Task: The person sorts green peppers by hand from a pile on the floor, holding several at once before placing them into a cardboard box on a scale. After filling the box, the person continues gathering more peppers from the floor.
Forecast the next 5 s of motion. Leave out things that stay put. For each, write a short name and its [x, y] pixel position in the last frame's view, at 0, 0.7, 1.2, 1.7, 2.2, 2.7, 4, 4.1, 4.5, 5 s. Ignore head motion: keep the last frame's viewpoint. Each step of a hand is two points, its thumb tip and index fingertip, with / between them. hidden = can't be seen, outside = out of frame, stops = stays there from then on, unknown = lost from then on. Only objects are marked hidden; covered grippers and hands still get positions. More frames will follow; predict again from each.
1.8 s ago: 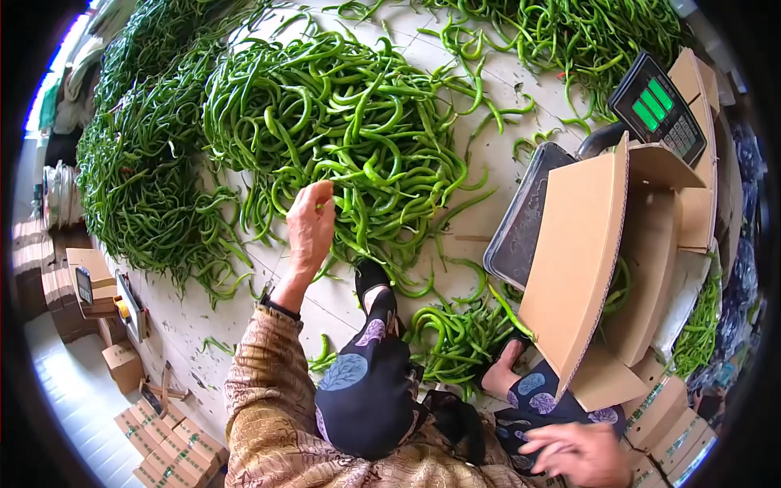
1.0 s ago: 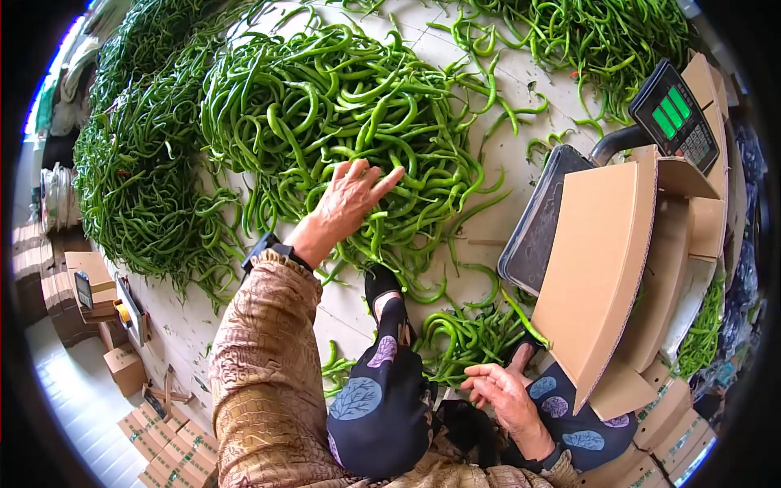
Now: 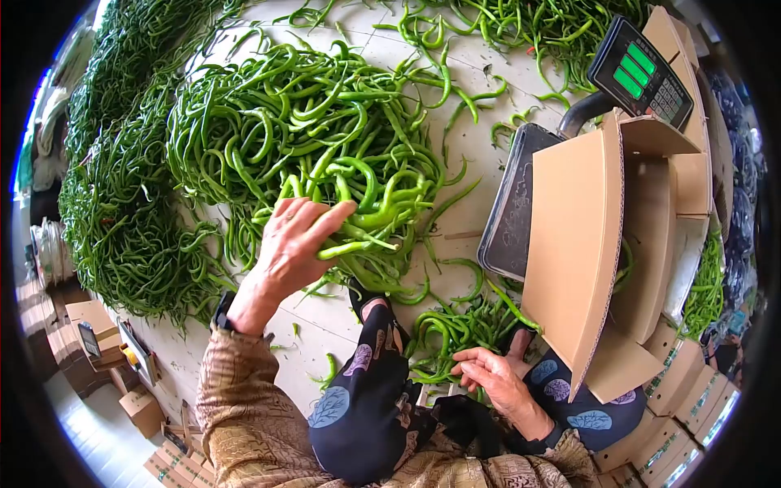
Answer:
large bunch of green peppers: [344, 210] [243, 179] [128, 313] [211, 439] outside outside [306, 463] [309, 463] stops
long arched green pepper: hidden hidden hidden [409, 467] outside [675, 438] hidden hidden hidden hidden
small hooked green pepper: hidden hidden hidden hidden hidden outside outside outside outside [580, 483]
long slender green pepper: hidden hidden hidden hidden hidden outside [437, 479] [442, 477] [452, 460] [436, 472]
large U-shaped green pepper: hidden hidden [163, 297] [270, 447] [295, 487] outside [273, 463] [276, 462] [271, 460] [262, 466]
left hand: [341, 251]/[350, 204] [215, 205]/[191, 167] [75, 328]/[69, 281] [150, 458]/[129, 386] outside/[197, 459] outside/[280, 475] [227, 471]/[231, 443] [230, 471]/[229, 443] [229, 465]/[239, 437] [222, 468]/[242, 441]
right hand: [466, 365]/[456, 358] [456, 381]/[447, 370] [480, 387]/[471, 371] outside/[446, 485] outside [641, 469]/[638, 446] outside outside outside [601, 462]/[595, 444]

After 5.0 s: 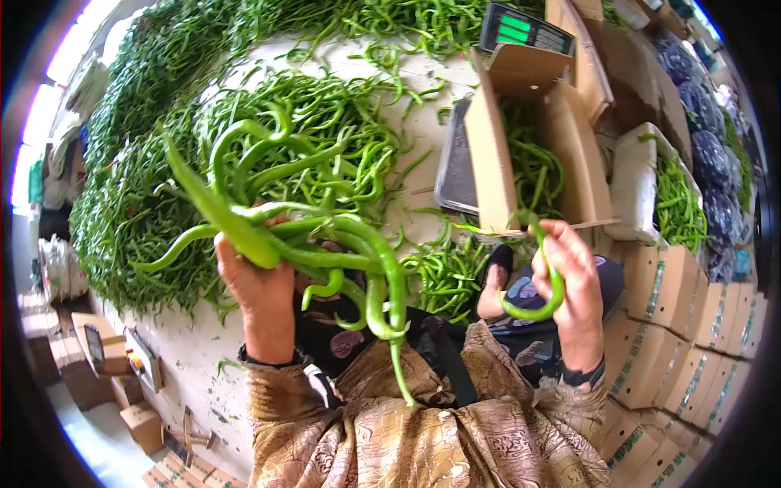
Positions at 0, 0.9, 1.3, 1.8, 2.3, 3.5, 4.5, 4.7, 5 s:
large bunch of green peppers: [290, 238] [300, 238] [280, 233] [246, 237] [263, 234] [280, 250] [304, 251] [307, 249] [311, 244]
long slender green pepper: [394, 281] [421, 286] [411, 286] [473, 226] [526, 205] hidden hidden hidden hidden
thick curled green pepper: hidden [275, 140] [250, 134] [217, 142] [232, 137] [291, 156] [573, 106] [580, 100] [553, 101]
large U-shaped green pepper: [250, 242] [273, 273] [257, 271] [196, 300] [196, 302] [214, 325] [226, 320] [231, 321] [234, 318]
left hand: [221, 228]/[247, 206] [263, 231]/[291, 210] [245, 226]/[271, 204] [206, 224]/[223, 205] [209, 224]/[224, 202] [250, 243]/[275, 216] [259, 245]/[278, 199] [261, 241]/[281, 197] [268, 238]/[284, 194]
right hand: [551, 238]/[536, 227] [404, 270]/[407, 260] [387, 282]/[392, 271] [477, 221]/[464, 228] [528, 208]/[518, 211] [386, 160]/[386, 150] [563, 151]/[568, 143] [570, 150]/[578, 145] [556, 121]/[569, 108]

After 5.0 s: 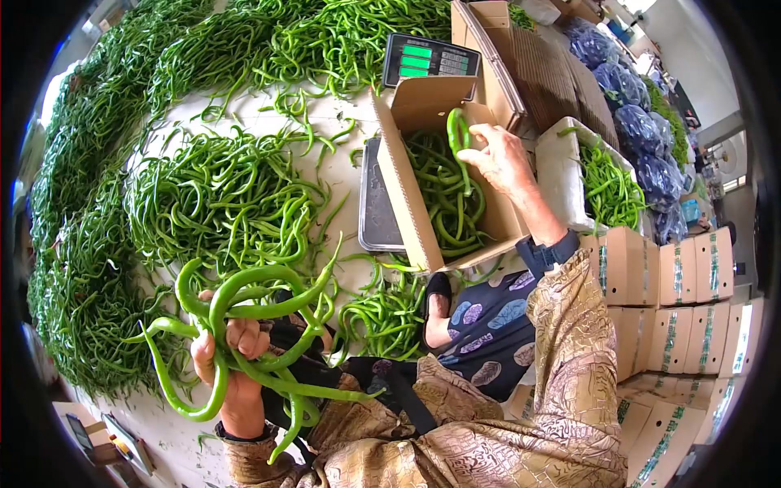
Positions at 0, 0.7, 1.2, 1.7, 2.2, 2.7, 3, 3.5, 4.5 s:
large bunch of green peppers: [242, 335] [237, 346] [242, 359] [248, 355] [250, 358] [255, 353] [258, 349] [252, 358] [246, 349]
short curled green pepper: hidden [195, 281] [251, 278] [310, 226] [386, 180] [376, 253] [385, 254] hidden hidden
tapered green pepper: [311, 390] [305, 394] [301, 426] [305, 426] [308, 425] [319, 415] [322, 412] [311, 418] [296, 364]
large U-shaped green pepper: [195, 414] [204, 413] [209, 410] [207, 410] [208, 412] [210, 413] [214, 412] [210, 412] [226, 410]
dark curved green pepper: hidden [246, 282] [268, 314] [286, 311] [290, 314] [283, 299] [285, 297] [277, 306] [258, 296]
left hand: [203, 338]/[207, 291] [212, 331]/[222, 300] [225, 347]/[251, 297] [235, 356]/[262, 326] [236, 362]/[259, 331] [236, 355]/[254, 326] [237, 356]/[254, 326] [239, 357]/[260, 322] [227, 333]/[246, 306]
right hand: [463, 152]/[475, 135] [280, 335]/[259, 305] [274, 332]/[260, 299] [300, 240]/[284, 254] [381, 171]/[348, 174] [383, 266]/[367, 223] [410, 254]/[395, 208] [408, 320]/[399, 292] [306, 375]/[299, 351]

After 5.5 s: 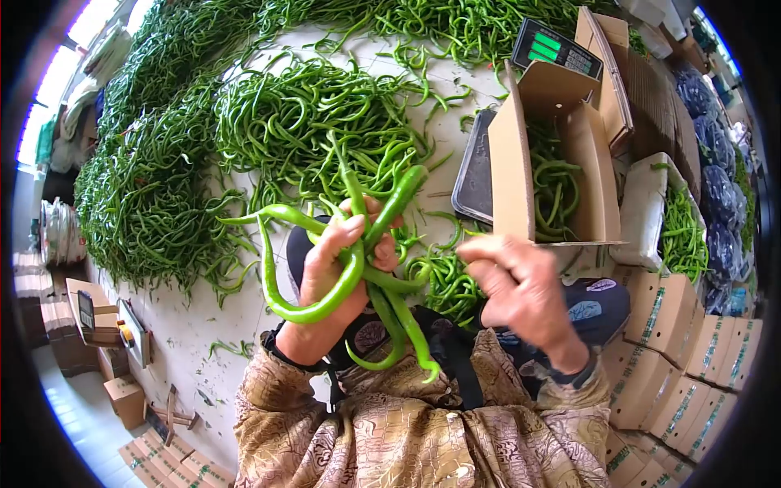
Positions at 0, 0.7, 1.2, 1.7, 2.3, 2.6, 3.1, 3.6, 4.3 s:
large bunch of green peppers: [364, 256] [409, 242] [474, 249] [462, 241] [444, 248] [447, 248] [436, 259] [441, 250] [455, 257]
large U-shaped green pepper: [299, 315] [430, 301] [605, 223] [592, 219] [593, 229] stops
dark curved green pepper: [400, 198] [455, 203] [516, 226] [503, 223] [499, 228] [502, 228] [475, 220] [529, 207] [559, 208]
thick bent green pepper: hidden hidden [479, 147] [444, 154] [408, 136] [424, 148] [395, 179] [385, 185] [415, 203]
left hand: [350, 220]/[370, 207] [454, 235]/[440, 221] [504, 251]/[493, 229] [490, 228]/[489, 219] [472, 238]/[473, 218] [476, 234]/[480, 217] [454, 237]/[455, 229] [462, 238]/[464, 229] [473, 242]/[481, 232]
right hand: [471, 268]/[468, 251] [446, 319]/[451, 290] [600, 238]/[585, 239] [584, 235]/[576, 233] [617, 220]/[627, 201] [508, 291]/[508, 270] [453, 314]/[463, 293] [511, 244]/[503, 235] [540, 249]/[532, 236]

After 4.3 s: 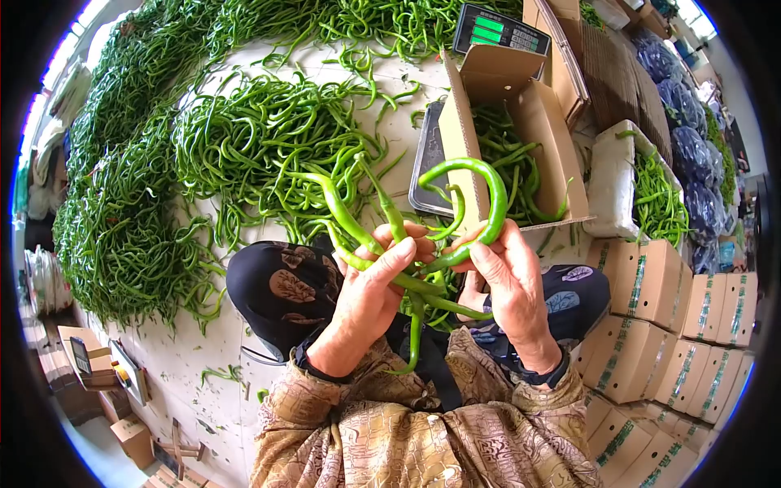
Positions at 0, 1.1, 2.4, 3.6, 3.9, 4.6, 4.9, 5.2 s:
large bunch of green peppers: [390, 262] [395, 258] [448, 271] hidden hidden hidden hidden hidden
thick bent green pepper: [342, 213] [424, 307] hidden hidden hidden hidden hidden hidden
long hooked green pepper: hidden hidden [442, 248] [471, 202] [505, 204] hidden hidden hidden
slim bent green pepper: hidden hidden [440, 341] [553, 316] [558, 313] [548, 304] [496, 241] [513, 230]
crescent green pepper: hidden hidden [464, 243] [604, 238] [609, 237] [595, 250] [603, 251] [613, 249]
left hand: [406, 245]/[417, 232] [375, 212]/[413, 221] [383, 238]/[415, 231] [475, 205]/[481, 196] [509, 225]/[507, 207] [504, 326]/[528, 292] [490, 285]/[487, 275] [502, 269]/[503, 263]
right hand: [479, 242]/[471, 229] [483, 314]/[476, 297] [449, 297]/[416, 288] [589, 289]/[566, 273] [592, 287]/[578, 270] [573, 282]/[561, 261] [590, 278]/[570, 252] [599, 296]/[581, 269]

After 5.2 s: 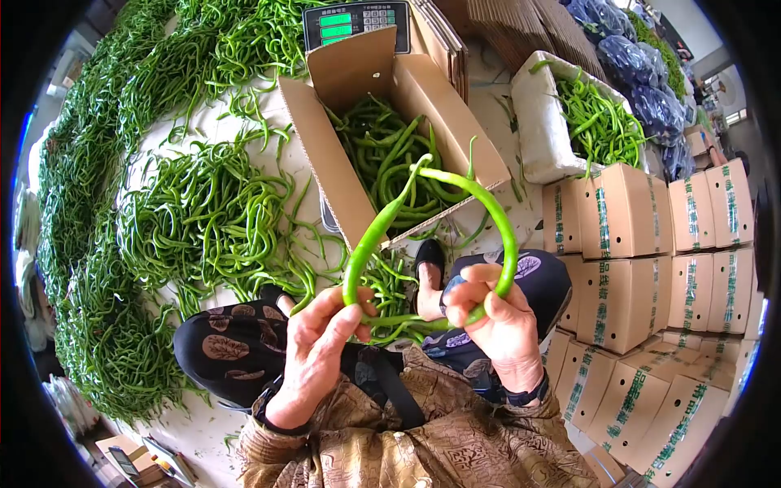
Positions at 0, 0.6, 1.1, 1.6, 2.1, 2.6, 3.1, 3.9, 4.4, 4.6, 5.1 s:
crescent green pepper: [505, 229] [447, 265] hidden hidden hidden hidden hidden hidden hidden hidden hidden
small bunch of green peppers: hidden hidden hidden hidden hidden [303, 286] [228, 254] [151, 295] [206, 348] [221, 354] [265, 357]
pair of wavy green peppers: hidden hidden hidden hidden [319, 237] [322, 239] [300, 220] [279, 240] [333, 272] [364, 283] [373, 295]
left hand: [352, 306]/[365, 293] [199, 221]/[221, 200] [274, 296]/[273, 286] [300, 313]/[295, 304] [315, 324]/[318, 317] [315, 280]/[302, 276] [218, 255]/[233, 240] [138, 284]/[152, 264] [207, 344]/[214, 336] [220, 344]/[226, 336] [265, 346]/[270, 334]
right hand: [499, 297]/[466, 270] [451, 316]/[426, 300] [377, 330]/[367, 319] [327, 265]/[331, 255] [324, 256]/[328, 244] [324, 251]/[330, 245] [304, 225]/[300, 224] [292, 249]/[281, 237] [351, 285]/[335, 273] [400, 295]/[376, 289] [415, 325]/[395, 319]

